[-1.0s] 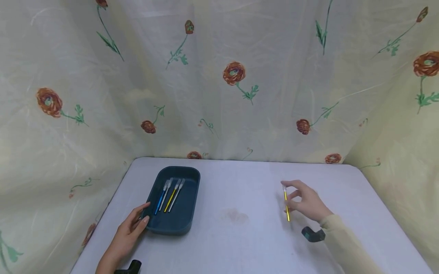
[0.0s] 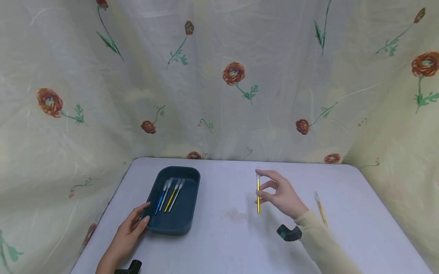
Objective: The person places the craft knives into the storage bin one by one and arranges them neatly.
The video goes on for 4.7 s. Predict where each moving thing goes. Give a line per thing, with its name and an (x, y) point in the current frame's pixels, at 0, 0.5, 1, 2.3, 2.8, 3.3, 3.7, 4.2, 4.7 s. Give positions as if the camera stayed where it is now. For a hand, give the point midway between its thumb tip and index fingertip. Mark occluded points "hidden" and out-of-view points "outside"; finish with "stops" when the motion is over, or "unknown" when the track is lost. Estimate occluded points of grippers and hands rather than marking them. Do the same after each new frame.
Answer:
gold craft knife with clear cap: (259, 194) (242, 194) (221, 193) (183, 195) (171, 199) (167, 202) stops
right hand: (258, 180) (242, 179) (223, 178) (187, 181) (177, 186) (174, 188) (174, 188) (174, 187) (175, 185)

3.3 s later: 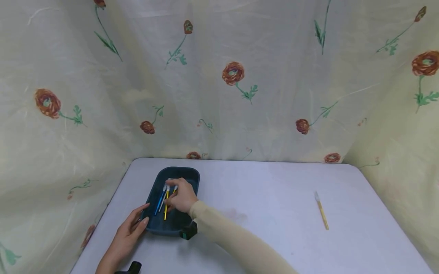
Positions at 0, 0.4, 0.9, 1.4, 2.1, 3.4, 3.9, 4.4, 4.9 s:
right hand: (174, 188) (173, 189) (174, 187) (175, 185) (175, 186) (163, 176) (173, 172) (191, 172) (218, 182)

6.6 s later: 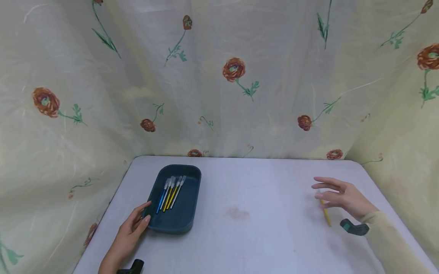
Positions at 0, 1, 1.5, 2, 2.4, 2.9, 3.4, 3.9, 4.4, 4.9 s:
gold craft knife with clear cap: (324, 208) (324, 208) (324, 208) (324, 208) (326, 208) (326, 207) (325, 207) (319, 204) (306, 197) (290, 189)
right hand: (314, 183) (318, 189) (314, 190) (315, 191) (316, 190) (315, 190) (314, 190) (312, 186) (300, 179) (286, 171)

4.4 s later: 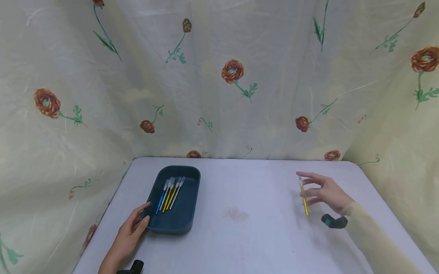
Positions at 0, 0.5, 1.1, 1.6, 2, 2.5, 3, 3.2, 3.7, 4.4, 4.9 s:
gold craft knife with clear cap: (304, 196) (288, 188) (266, 184) (247, 181) (229, 180) (208, 180) (185, 183) (179, 185) (170, 188) (168, 194) (167, 196)
right hand: (298, 179) (284, 172) (264, 166) (247, 165) (231, 165) (211, 165) (191, 168) (185, 170) (178, 174) (174, 181) (173, 182)

